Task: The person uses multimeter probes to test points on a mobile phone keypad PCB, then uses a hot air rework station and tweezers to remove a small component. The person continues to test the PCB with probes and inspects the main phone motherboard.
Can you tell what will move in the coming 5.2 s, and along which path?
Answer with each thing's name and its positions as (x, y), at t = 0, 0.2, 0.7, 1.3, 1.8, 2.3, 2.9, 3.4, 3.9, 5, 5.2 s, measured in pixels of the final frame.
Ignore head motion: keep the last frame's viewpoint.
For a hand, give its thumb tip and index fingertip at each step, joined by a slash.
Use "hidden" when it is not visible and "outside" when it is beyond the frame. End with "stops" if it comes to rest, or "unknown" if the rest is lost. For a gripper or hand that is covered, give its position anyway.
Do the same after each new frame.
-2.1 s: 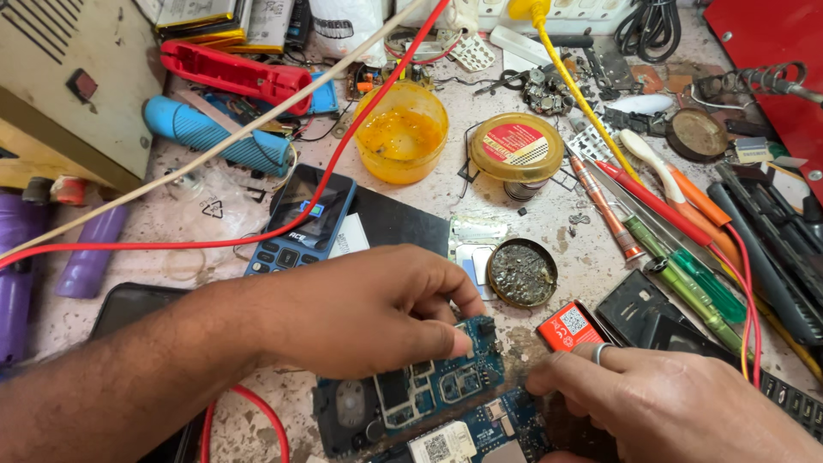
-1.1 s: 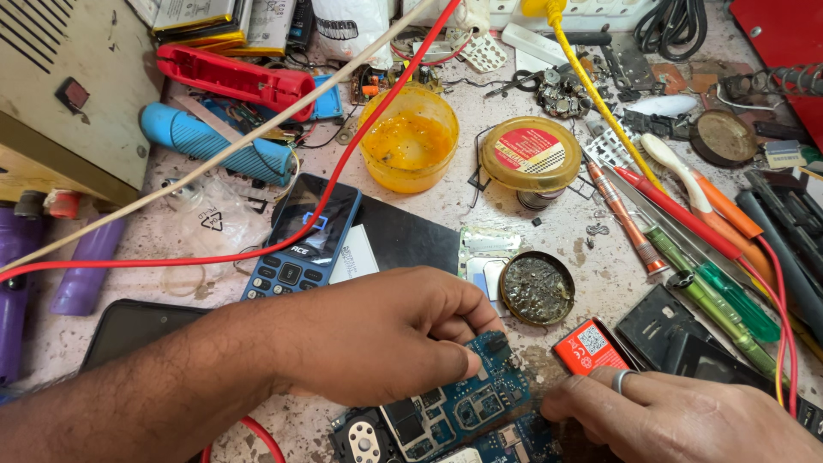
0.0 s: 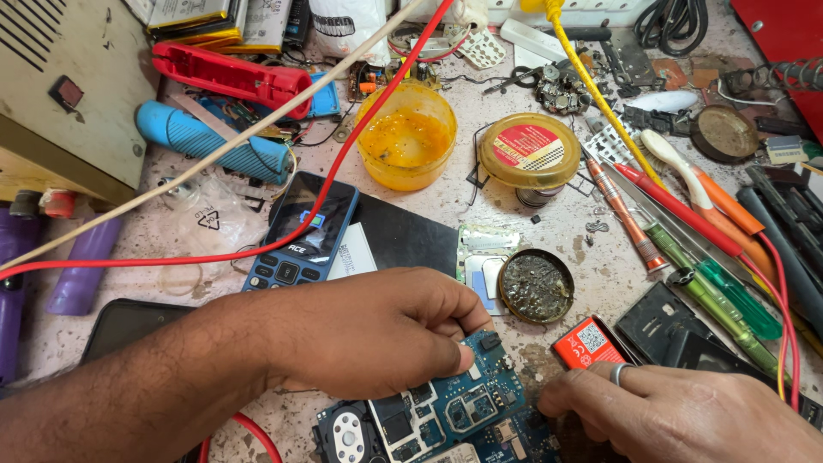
blue circuit board with open shield frames: (423, 408) (424, 407) (424, 403) (475, 344) (506, 352) (345, 332) stops
blue circuit board with white QR label: (476, 451) (476, 451) (474, 452) (464, 457) outside (434, 461) (423, 303) (442, 307) (447, 309) (422, 308) (406, 308)
white and orange toothbrush: (711, 217) (711, 217) (711, 217) (711, 217) (711, 217) (711, 217) (711, 217) (711, 217) (708, 197) (709, 434) (593, 446)
left hand: (470, 363)/(483, 372) (471, 365)/(485, 374) (472, 354)/(494, 353) (491, 338)/(485, 300) (496, 413)/(467, 390) outside (490, 345)/(498, 318) (489, 348)/(489, 308) (486, 352)/(491, 311) (465, 344)/(465, 287) (442, 350)/(442, 282)
right hand: (603, 447)/(552, 396) (592, 446)/(551, 399) (600, 445)/(556, 397) outside/(557, 396) outside/(545, 392) outside/(548, 424) (540, 403)/(539, 319) (620, 260)/(620, 225) (701, 234)/(698, 204) (671, 393)/(686, 338) (619, 450)/(570, 405)

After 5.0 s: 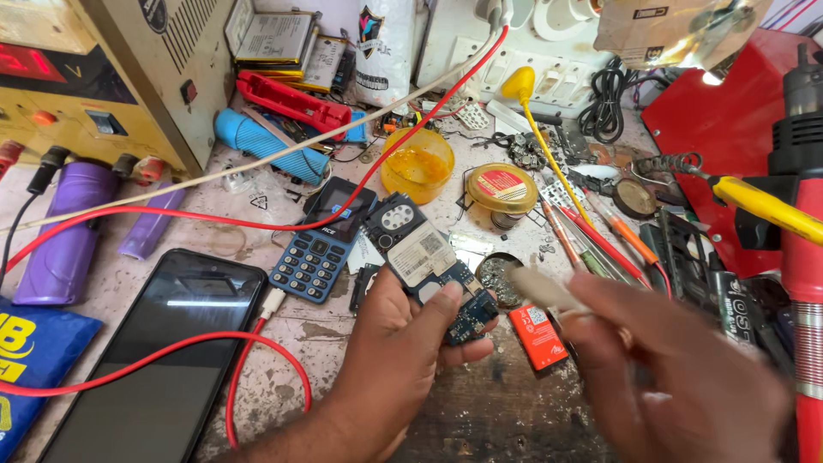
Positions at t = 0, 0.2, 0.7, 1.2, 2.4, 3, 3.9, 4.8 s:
blue circuit board with white QR label: (428, 265) (420, 260) (410, 256) (401, 245) (439, 264) (436, 255) stops
white and orange toothbrush: (598, 315) (537, 347) (519, 314) (520, 327) (555, 306) (546, 338) (627, 276) (627, 276)
left hand: (458, 287)/(457, 257) (444, 284)/(443, 250) (443, 287)/(461, 255) (432, 276)/(450, 251) (464, 297)/(490, 280) (442, 278)/(477, 276) (466, 282)/(468, 259) (477, 307)/(476, 280)
right hand: (582, 309)/(590, 272) (553, 366)/(524, 325) (525, 343)/(512, 310) (530, 350)/(516, 318) (564, 316)/(553, 282) (527, 344)/(509, 306) (509, 325)/(498, 285) (529, 323)/(520, 287)

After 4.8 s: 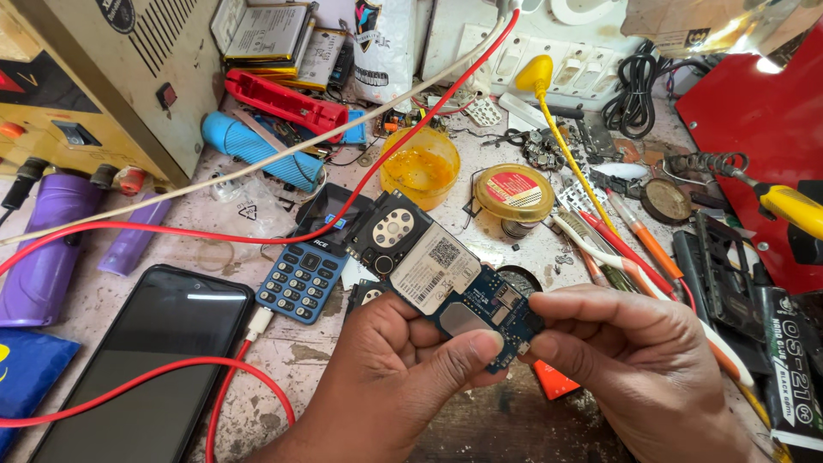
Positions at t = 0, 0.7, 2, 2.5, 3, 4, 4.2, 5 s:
blue circuit board with white QR label: (440, 277) (439, 282) (442, 292) (441, 297) (492, 369) (450, 439) (454, 450) (440, 455)
metal tweezers: hidden hidden hidden hidden hidden (635, 462) (610, 424) (659, 408)
left hand: (485, 342)/(484, 307) (486, 341)/(488, 311) (500, 365)/(499, 341) (506, 380)/(500, 323) (519, 457)/(527, 306) outside/(447, 390) outside/(445, 405) outside/(454, 400)
right hand: (546, 351)/(536, 309) (552, 353)/(540, 311) (560, 351)/(542, 307) (568, 342)/(542, 305) (546, 368)/(527, 325) (622, 418)/(638, 402) (620, 445)/(639, 435) (594, 412)/(593, 390)

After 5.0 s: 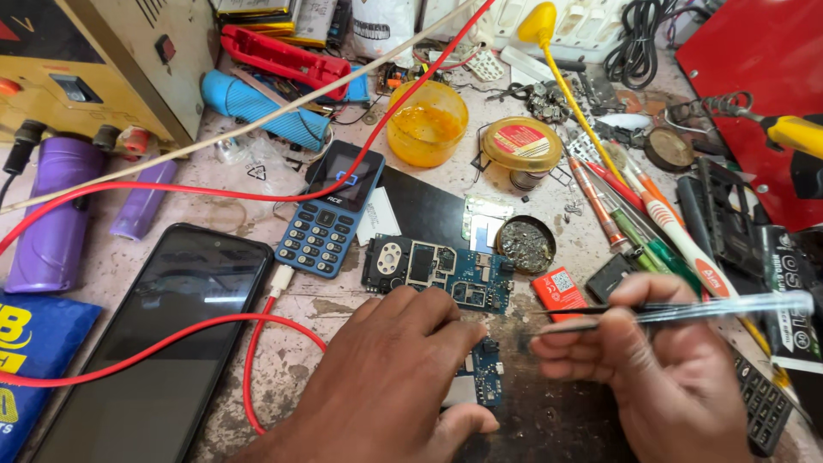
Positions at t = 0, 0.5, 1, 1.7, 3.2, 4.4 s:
metal tweezers: (675, 313) (652, 399) stops
right hand: (613, 324)/(610, 307) (559, 388)/(579, 358) (561, 387)/(575, 353) stops

